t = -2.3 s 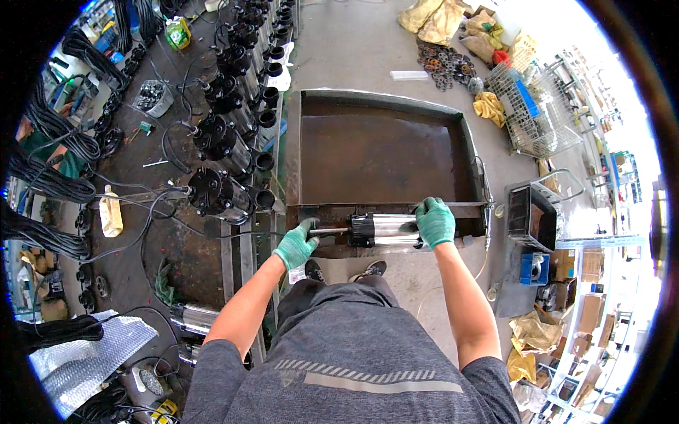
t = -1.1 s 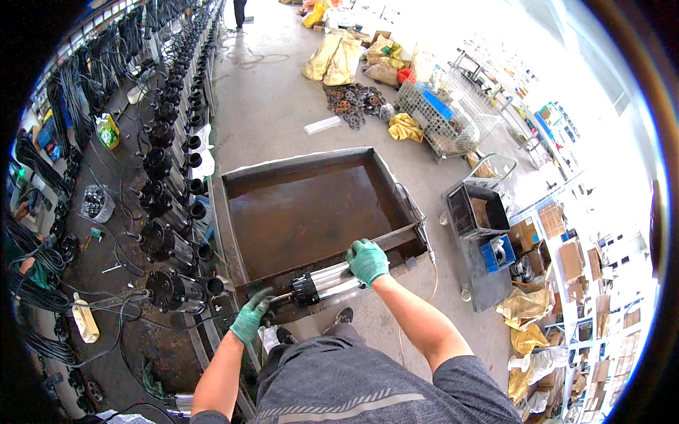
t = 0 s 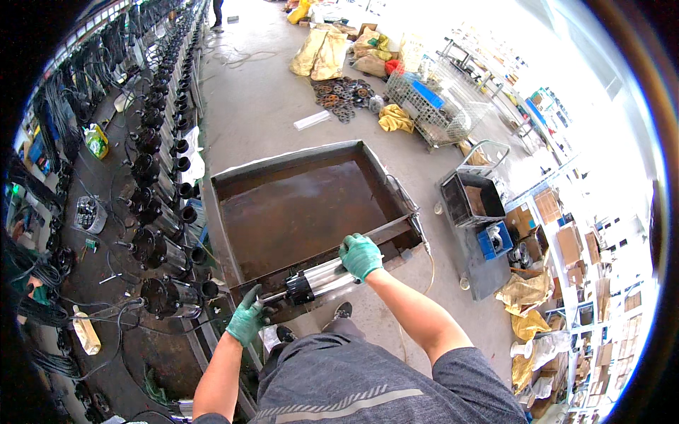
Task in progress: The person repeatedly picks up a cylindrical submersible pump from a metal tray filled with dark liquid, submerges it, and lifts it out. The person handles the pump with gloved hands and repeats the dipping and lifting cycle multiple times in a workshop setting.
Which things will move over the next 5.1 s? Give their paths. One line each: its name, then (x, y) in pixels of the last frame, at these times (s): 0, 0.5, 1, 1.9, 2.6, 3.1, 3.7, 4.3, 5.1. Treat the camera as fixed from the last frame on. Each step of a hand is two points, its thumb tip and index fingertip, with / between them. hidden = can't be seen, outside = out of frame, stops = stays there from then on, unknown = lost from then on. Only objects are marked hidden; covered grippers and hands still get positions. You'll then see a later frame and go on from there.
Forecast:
air nozzle with yellow hose: (422, 234) (422, 234) (422, 234) (422, 234) (422, 234) (422, 234) (422, 234) (422, 234) (299, 263)
left hand: (261, 297)/(265, 291) (261, 306)/(263, 296) (263, 311)/(261, 305) (264, 306)/(263, 301) (264, 307)/(259, 298) (263, 305)/(259, 297) (258, 305)/(259, 294) (248, 314)/(233, 297) (321, 269)/(315, 257)
right hand: (343, 246)/(348, 246) (342, 245)/(347, 246) (342, 245)/(347, 246) (341, 246)/(346, 246) (340, 246)/(345, 247) (341, 247)/(345, 247) (339, 247)/(343, 248) (386, 229)/(389, 223) (334, 289)/(330, 285)

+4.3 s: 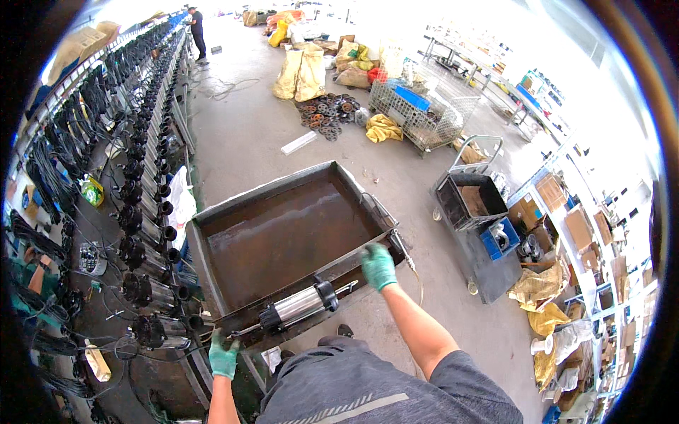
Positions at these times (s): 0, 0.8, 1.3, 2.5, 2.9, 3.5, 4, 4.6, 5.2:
air nozzle with yellow hose: (405, 254) (280, 292) (268, 334) (242, 363) (242, 362) (242, 363) (263, 336) (411, 252) (385, 212)
left hand: (237, 343)/(222, 328) (274, 304)/(273, 292) (250, 315)/(256, 316) (231, 331)/(231, 337) (232, 331)/(231, 338) (231, 332)/(230, 340) (214, 307)/(221, 309) (289, 319)/(291, 315) (233, 359)/(220, 348)
right hand: (363, 252)/(366, 246) (309, 318)/(305, 315) (290, 354)/(287, 347) (310, 293)/(312, 290) (311, 293)/(313, 291) (309, 292)/(312, 290) (314, 309)/(308, 299) (414, 267)/(421, 266) (371, 263)/(372, 256)

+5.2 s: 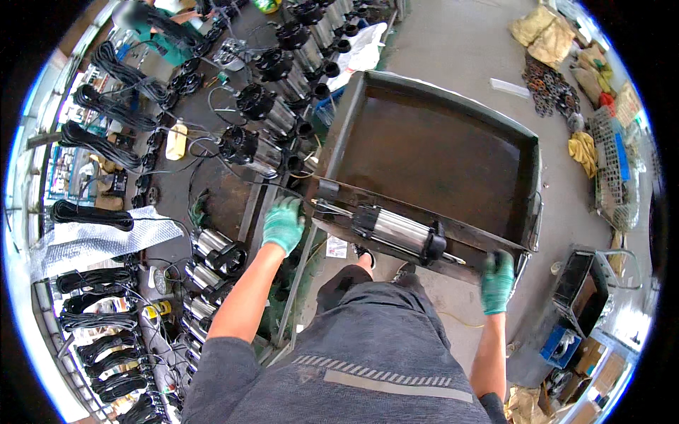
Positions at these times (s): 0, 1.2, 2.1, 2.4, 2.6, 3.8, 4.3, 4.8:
steel and black submersible pump: (400, 232) (444, 185) (426, 170) (426, 171) (427, 172) (425, 178) stops
thin metal valve tube: (334, 209) (393, 164) (384, 153) stops
left hand: (300, 218)/(297, 200) (355, 176)/(357, 170) (351, 169)/(343, 172) (348, 168)/(339, 171) stops
right hand: (488, 258)/(494, 252) (467, 187)/(471, 180) (498, 204)/(501, 197) (512, 211)/(512, 219) stops

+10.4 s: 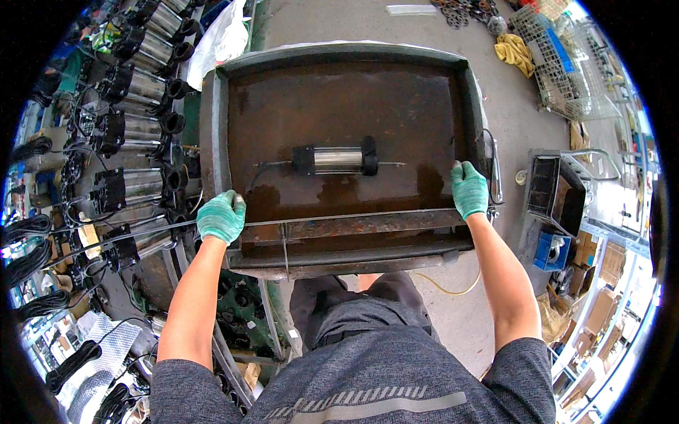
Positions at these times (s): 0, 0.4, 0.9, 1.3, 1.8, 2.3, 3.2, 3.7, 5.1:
steel and black submersible pump: (336, 160) (335, 160) (331, 162) (330, 160) (329, 159) (330, 164) (319, 268) (325, 251) (329, 246)
thin metal valve tube: (275, 163) (270, 165) (261, 167) (259, 167) (259, 167) (252, 180) (227, 294) (239, 274) (259, 248)
left hand: (239, 196)/(234, 198) (240, 195)/(235, 200) (245, 193)/(241, 199) (249, 193)/(245, 199) (250, 194)/(246, 200) (222, 184)/(223, 188) (181, 308)/(173, 300) (226, 270)/(212, 249) (251, 226)/(259, 235)
right hand: (457, 163)/(460, 169) (458, 163)/(462, 170) (400, 165)/(411, 160) (372, 163)/(387, 151) (372, 161)/(386, 150) (382, 145)/(390, 122) (369, 246)/(374, 238) (364, 251)/(363, 238) (367, 245)/(371, 230)

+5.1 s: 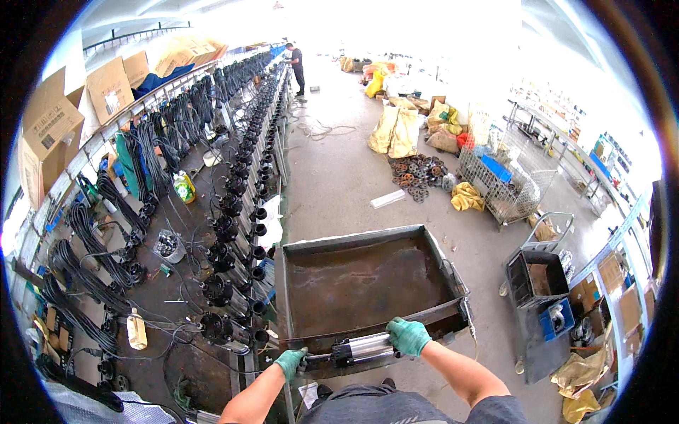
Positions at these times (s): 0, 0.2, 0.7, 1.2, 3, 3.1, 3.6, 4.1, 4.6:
thin metal valve tube: (317, 357) (319, 358) (317, 358) (317, 357) (296, 349) stops
left hand: (307, 350)/(311, 358) (307, 356)/(308, 353) (308, 352)/(308, 356) (304, 349)/(309, 355) (348, 370)/(343, 347) (347, 369)/(342, 348) (344, 368)/(339, 349) (346, 367)/(341, 348) (292, 367)/(285, 367)
right hand: (391, 339)/(391, 331) (391, 339)/(391, 331) (390, 339)/(390, 332) (390, 339)/(390, 332) (417, 333)/(423, 342) (415, 332)/(421, 348) (409, 343)/(411, 343) (416, 343)/(405, 339) (419, 335)/(423, 343)

